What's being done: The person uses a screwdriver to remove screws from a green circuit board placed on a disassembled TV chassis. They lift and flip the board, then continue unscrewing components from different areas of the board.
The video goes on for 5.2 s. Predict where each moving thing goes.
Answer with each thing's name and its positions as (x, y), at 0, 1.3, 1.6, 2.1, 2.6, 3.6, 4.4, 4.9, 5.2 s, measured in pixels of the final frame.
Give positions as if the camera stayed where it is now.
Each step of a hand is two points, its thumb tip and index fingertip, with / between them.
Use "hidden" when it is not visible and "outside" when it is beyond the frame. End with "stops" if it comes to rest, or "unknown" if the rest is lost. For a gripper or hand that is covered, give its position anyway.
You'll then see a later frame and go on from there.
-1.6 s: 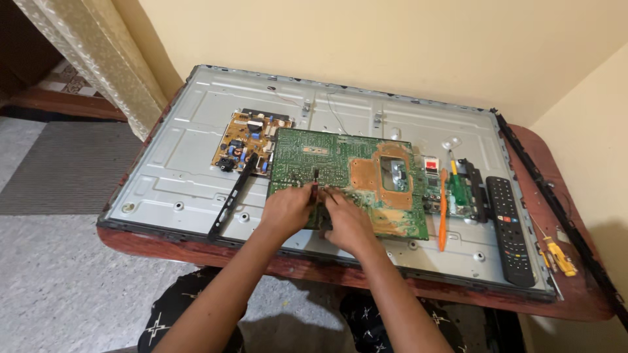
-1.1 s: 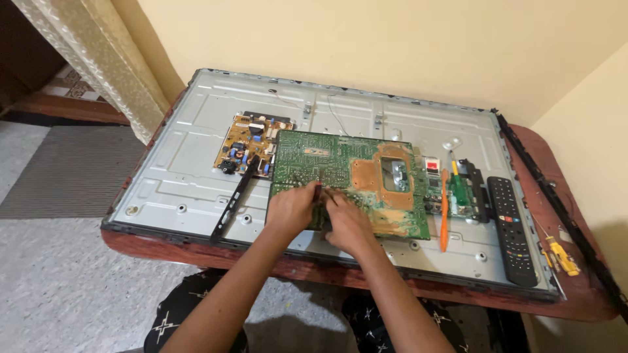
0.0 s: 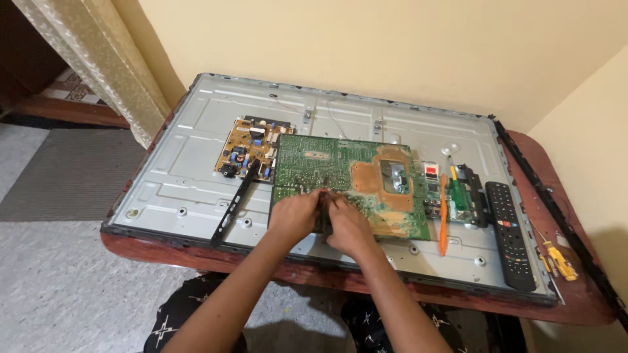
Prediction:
left hand: (314, 206)/(318, 194) (312, 201)/(315, 191) (309, 206)/(313, 195) (313, 241)/(311, 195) (310, 243)/(311, 194) (305, 241)/(313, 195) (305, 241)/(313, 194) (303, 232)/(314, 196) (302, 234)/(314, 195)
right hand: (334, 239)/(329, 196) (326, 241)/(329, 197) (316, 215)/(325, 178) (319, 203)/(324, 187) (323, 206)/(330, 195) (325, 208)/(332, 197) (325, 211)/(331, 194) stops

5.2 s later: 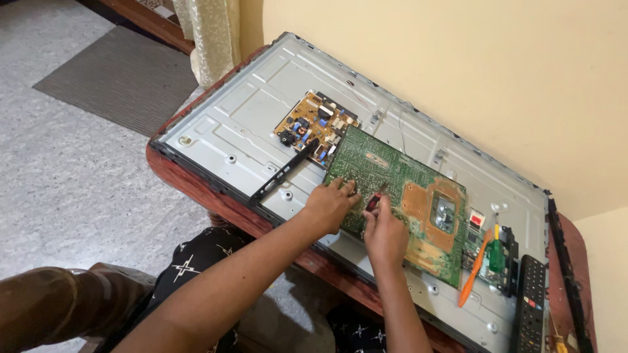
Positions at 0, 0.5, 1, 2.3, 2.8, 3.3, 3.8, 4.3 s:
small red-handled screwdriver: (374, 202) (377, 196) (377, 196) (368, 206) (374, 206) (378, 205) (395, 206) (385, 185)
left hand: (333, 226)/(358, 195) (334, 223)/(358, 195) (334, 223)/(359, 194) (333, 225)/(358, 196) (332, 227)/(358, 196) (326, 230)/(359, 193) (398, 213)/(399, 204) (385, 195)/(387, 188)
right hand: (366, 212)/(379, 197) (372, 207)/(383, 194) (371, 208)/(384, 191) (364, 218)/(377, 203) (366, 216)/(378, 202) (366, 216)/(380, 208) (384, 231)/(390, 219) (457, 287)/(483, 276)

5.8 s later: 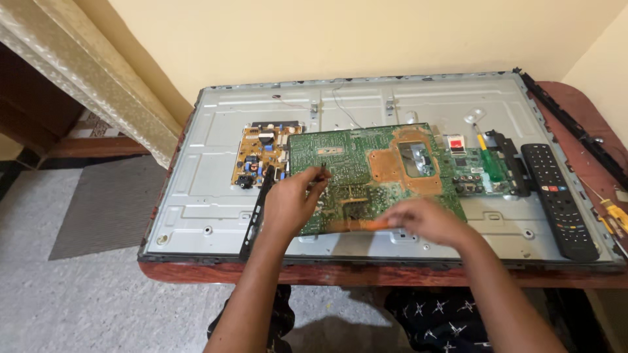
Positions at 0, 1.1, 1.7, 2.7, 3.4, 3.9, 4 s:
small red-handled screwdriver: (321, 177) (327, 184) (336, 186) (335, 195) (339, 196) (344, 195) (343, 191)
orange toothbrush: (371, 225) hidden (478, 189) stops
left hand: (326, 183)/(325, 175) (334, 192)/(329, 183) (338, 193)/(333, 177) (310, 233)/(324, 191) stops
right hand: (391, 221)/(380, 217) (469, 171)/(472, 156) (343, 205)/(338, 194) (333, 205)/(338, 199) (339, 208)/(339, 202) (342, 206)/(345, 203) (342, 198)/(345, 196)

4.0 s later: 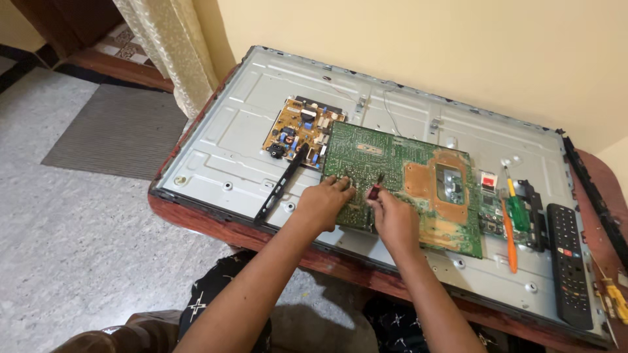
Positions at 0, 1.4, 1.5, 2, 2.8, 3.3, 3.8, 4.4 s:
right hand: (372, 200)/(375, 198) (370, 203)/(374, 201) (371, 196)/(378, 197) (372, 201)/(379, 201) (366, 205)/(366, 201) (366, 208)/(367, 202) (364, 211)/(370, 208) (367, 206)/(371, 203)

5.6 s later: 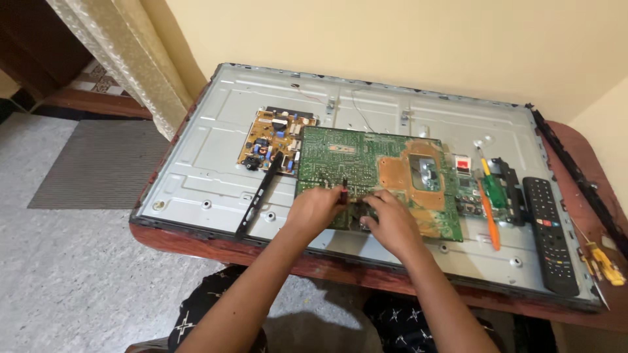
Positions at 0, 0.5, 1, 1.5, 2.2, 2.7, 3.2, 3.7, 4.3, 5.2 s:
right hand: (363, 220)/(366, 199) (354, 242)/(358, 205) stops

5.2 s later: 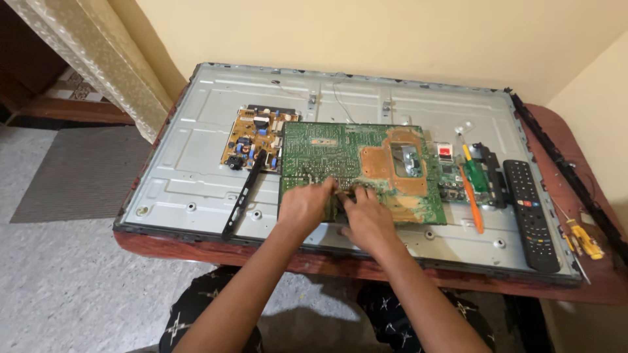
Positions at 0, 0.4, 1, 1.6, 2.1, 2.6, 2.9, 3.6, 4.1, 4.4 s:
small red-handled screwdriver: (335, 189) (334, 189) (309, 164) (308, 165) (308, 169) (309, 170) (309, 171) (309, 174) (316, 180) (322, 192)
orange toothbrush: (472, 198) (472, 198) (469, 190) (476, 170) (361, 221) (359, 203) (355, 222) (359, 222) (447, 185) hidden
left hand: (321, 197)/(327, 186) (322, 199)/(329, 187) (317, 178)/(309, 170) (313, 179)/(307, 169) (312, 183)/(307, 172) (313, 186)/(308, 176) (312, 186)/(308, 173) (313, 189)/(309, 180) (318, 197)/(314, 184) (322, 206)/(319, 195)
right hand: (342, 234)/(341, 193) (344, 231)/(340, 196) (466, 204)/(477, 191) (488, 193)/(487, 175) (382, 222)/(368, 218) (379, 207)/(367, 201) (382, 222)/(363, 219) (387, 225)/(363, 218) (455, 201)/(456, 184) (404, 199)/(401, 176)

